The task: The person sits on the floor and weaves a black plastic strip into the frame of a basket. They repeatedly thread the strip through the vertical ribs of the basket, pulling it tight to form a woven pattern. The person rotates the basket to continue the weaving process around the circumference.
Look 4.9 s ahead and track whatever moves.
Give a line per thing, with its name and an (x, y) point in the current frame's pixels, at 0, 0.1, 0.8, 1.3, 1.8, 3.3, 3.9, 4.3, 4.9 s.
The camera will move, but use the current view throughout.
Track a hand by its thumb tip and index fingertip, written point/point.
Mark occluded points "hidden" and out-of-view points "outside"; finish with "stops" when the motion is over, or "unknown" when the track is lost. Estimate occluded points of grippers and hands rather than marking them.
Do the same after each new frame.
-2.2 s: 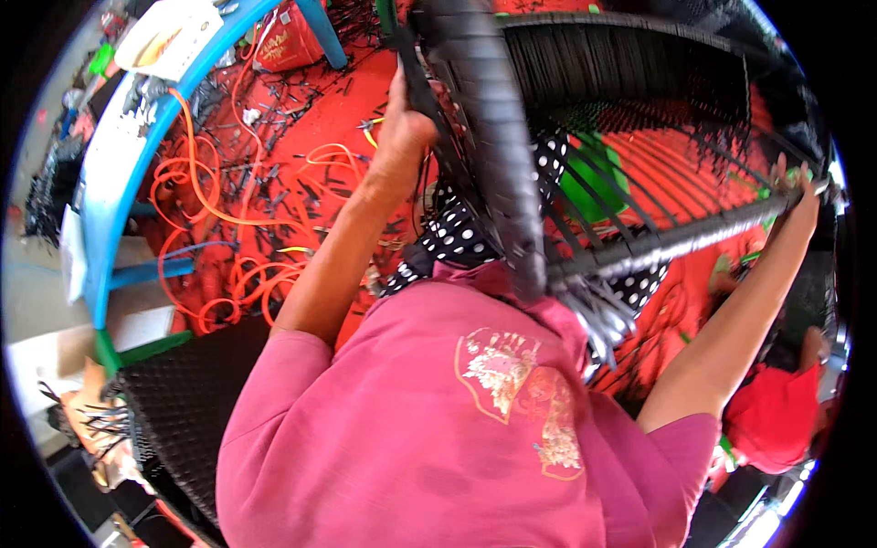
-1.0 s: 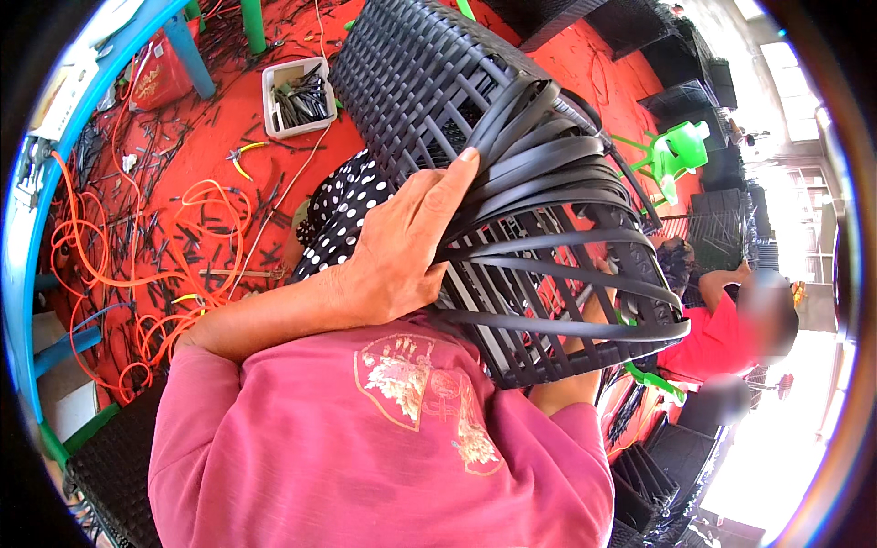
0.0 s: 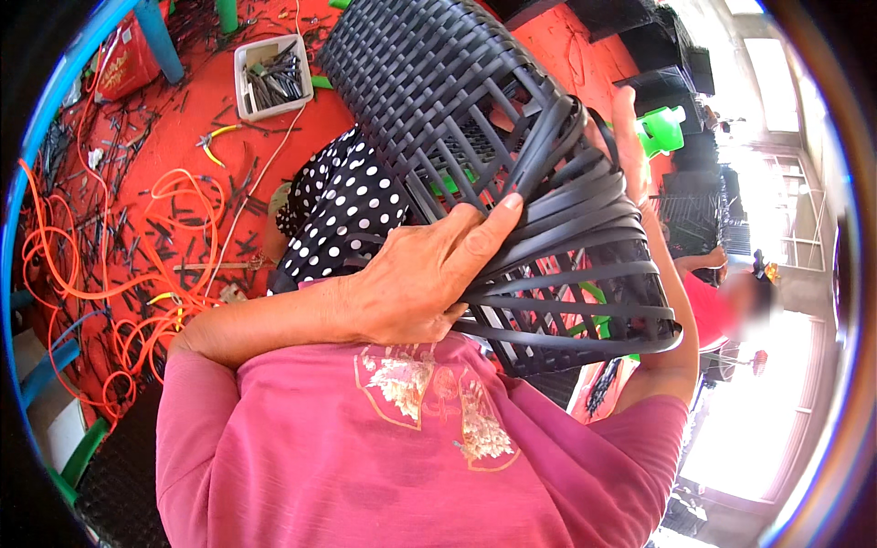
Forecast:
black woven basket frame: (486, 171) (482, 166) (488, 153) (507, 118) (500, 95) (483, 112) (489, 90) (483, 67) (483, 113)
bundle of black plastic strips: (555, 226) (556, 224) (554, 217) (537, 219) (528, 232) (518, 227) (522, 218) (505, 194) (534, 185)
left hand: (451, 300)/(513, 192) (450, 299)/(514, 195) (461, 292)/(499, 180) (463, 39)/(515, 104) (486, 156)/(477, 137) (467, 109)/(469, 114) (508, 96)/(498, 116) (457, 81)/(456, 101) (459, 84)/(458, 97)
right hand: (620, 80)/(552, 110) (597, 78)/(534, 107) (599, 100)/(541, 106) (565, 143)/(553, 90) (606, 164)/(579, 136) (583, 144)/(575, 134) (574, 143)/(566, 133) (544, 142)/(540, 107) (593, 105)/(567, 123)

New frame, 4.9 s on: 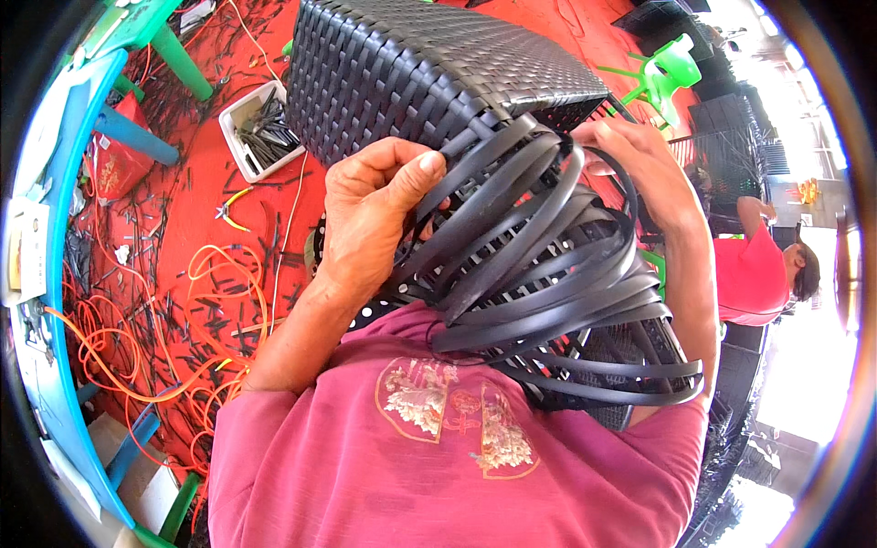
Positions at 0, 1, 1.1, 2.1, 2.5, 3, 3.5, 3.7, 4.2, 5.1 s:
black woven basket frame: (480, 151) (468, 176) (470, 176) (615, 229) (653, 320) (686, 300) (685, 298) (682, 284) (695, 231) (646, 171)
bundle of black plastic strips: (534, 267) (534, 267) (534, 267) (633, 344) (655, 407) (641, 410) (646, 422) (644, 414) (669, 351) (661, 246)
left hand: (435, 155)/(440, 164) (324, 157)/(345, 149) (327, 152)/(359, 141) (582, 66)/(543, 73) (693, 171)/(669, 148) (699, 311)/(696, 227) (701, 342)/(686, 233) (698, 325)/(670, 216) (730, 247)/(690, 120) (722, 104)/(651, 18)
right hand: (602, 115)/(577, 132) (559, 86)/(514, 124) (567, 95)/(520, 131) (698, 278)/(669, 229) (741, 317)/(730, 264) (752, 346)/(745, 308) (761, 352)/(739, 342) (763, 324)/(736, 320) (794, 262)/(776, 248) (742, 93)/(731, 99)

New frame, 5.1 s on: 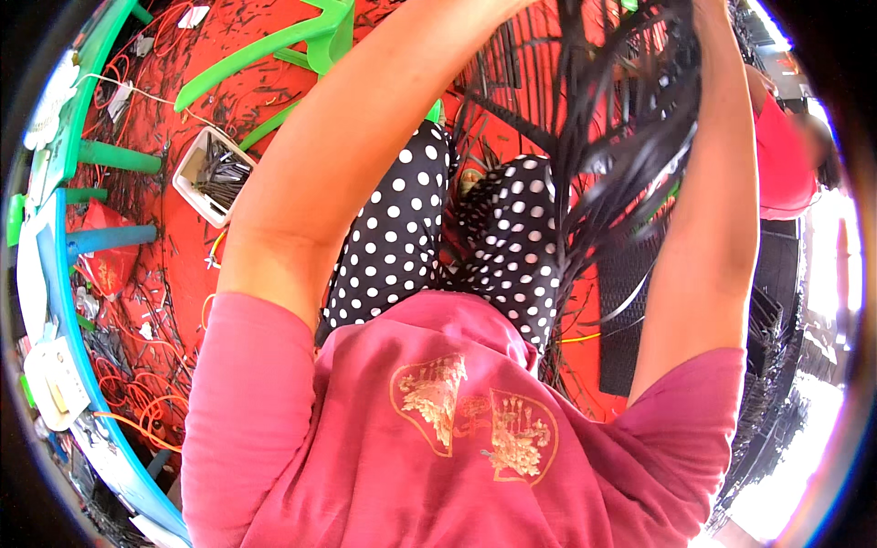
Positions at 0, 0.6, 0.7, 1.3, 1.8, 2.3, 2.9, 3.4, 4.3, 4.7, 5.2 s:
black woven basket frame: (589, 62) (578, 65) (572, 71) (577, 110) (566, 52) (582, 67) (519, 77) (503, 83) (460, 9) outside outside
bundle of black plastic strips: (630, 158) (634, 191) (626, 200) (600, 240) (603, 211) (614, 262) (577, 254) (564, 317) (580, 274) (711, 275) (718, 186)
left hand: outside (577, 6)/outside (566, 18)/outside (459, 185)/(479, 171) (476, 256)/(482, 219) outside outside outside outside outside outside

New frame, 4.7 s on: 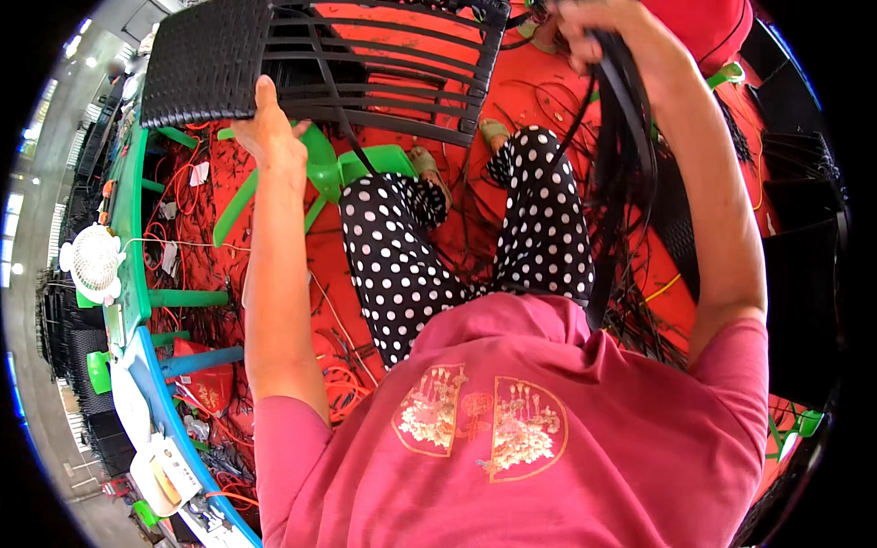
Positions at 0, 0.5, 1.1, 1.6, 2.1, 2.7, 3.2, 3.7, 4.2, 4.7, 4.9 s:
black woven basket frame: (315, 66) (310, 74) (298, 90) (280, 87) (280, 87) (280, 87) (284, 101) (274, 101) (317, 101) (291, 97) (284, 95)
bundle of black plastic strips: (623, 103) (620, 43) (333, 84) (324, 116) (309, 117) (285, 137) (300, 150) (364, 181) (229, 240) (196, 281) (221, 277)
left hand: (262, 82)/(252, 92) (257, 96)/(244, 106) (249, 111)/(244, 121) (325, 152)/(266, 143) (350, 152)/(344, 148) (302, 154)/(302, 147) (326, 173)/(322, 159) (429, 251)/(428, 197) (172, 186)/(188, 172) (137, 229)/(135, 153) (203, 271)/(165, 223)
right hand: (548, 9)/(546, 21) outside (313, 159)/(331, 98) (310, 155)/(337, 100) (319, 189)/(307, 134) (439, 51)/(458, 11) (393, 22)/(396, 15) (368, 9)/(359, 20) outside/(374, 7) (359, 8)/(354, 6) (338, 11)/(337, 12)

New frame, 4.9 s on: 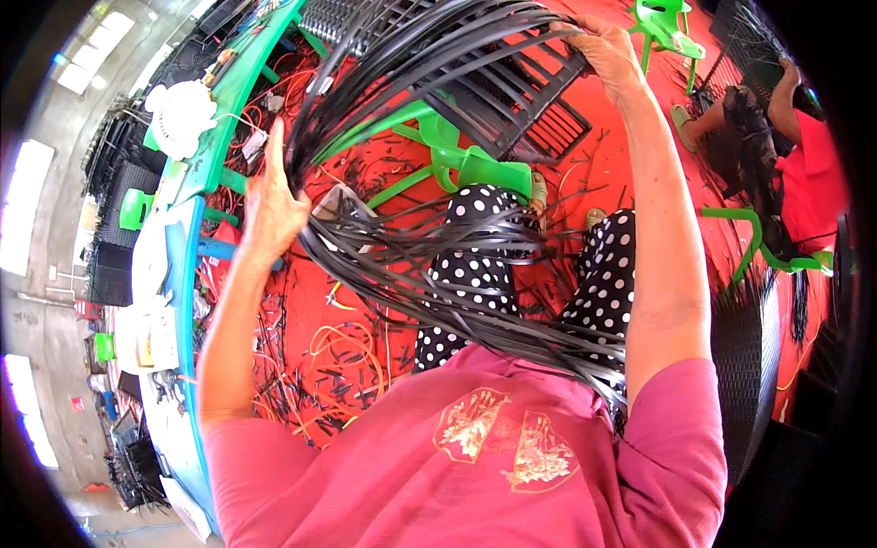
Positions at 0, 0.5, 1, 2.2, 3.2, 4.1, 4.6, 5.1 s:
black woven basket frame: (459, 68) (456, 81) (482, 86) (486, 108) (443, 112) (479, 97) (488, 133) (577, 149)
bundle of black plastic strips: (315, 205) (390, 190) (403, 195) (428, 151) (325, 153) (455, 130) (493, 211) (538, 237)
left hand: (300, 190)/(284, 125) (422, 199)/(362, 187) (410, 215)/(405, 209) (435, 183)/(444, 178) (328, 176)/(324, 181) (442, 131)/(462, 122) (472, 200)/(493, 192) (497, 203)/(518, 198)
right hand: (554, 25)/(550, 24) (545, 46)/(533, 31) (570, 51)/(554, 30) (553, 37)/(541, 32) (518, 32)/(514, 37) (620, 115)/(607, 87) (623, 265)/(642, 237) (619, 324)/(644, 299)

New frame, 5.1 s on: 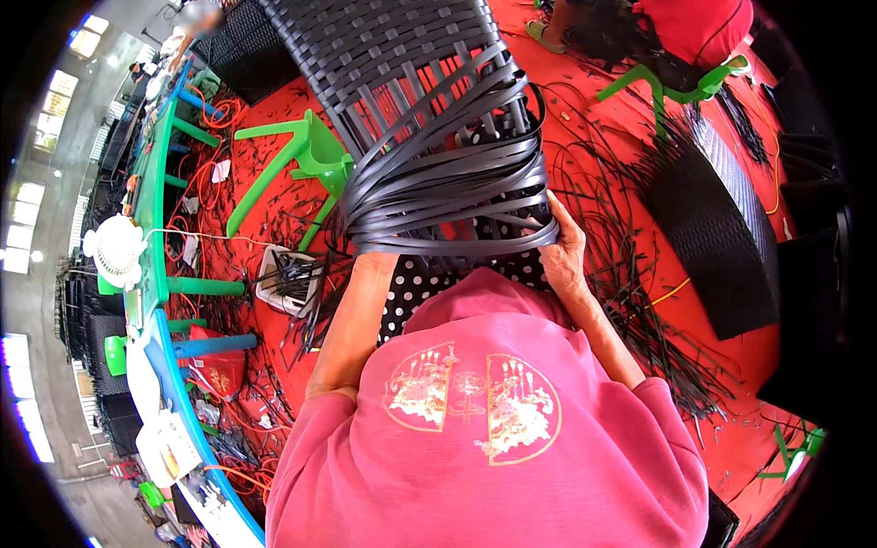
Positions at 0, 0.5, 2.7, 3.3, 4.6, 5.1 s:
black woven basket frame: (418, 103) (427, 103) (474, 57) (466, 65) (440, 84) (449, 82)
bundle of black plastic strips: (418, 192) (438, 246) (461, 262) stops
left hand: (371, 184)/(388, 170) (377, 222)/(392, 209) (461, 129)/(457, 120) (410, 200)/(406, 200) (316, 181)/(311, 191) (336, 204)/(323, 209)
right hand: (528, 224)/(542, 189) (550, 297)/(554, 244) (560, 92)/(541, 93) (488, 187)/(480, 140) (374, 194)/(358, 164) (374, 226)/(356, 194)

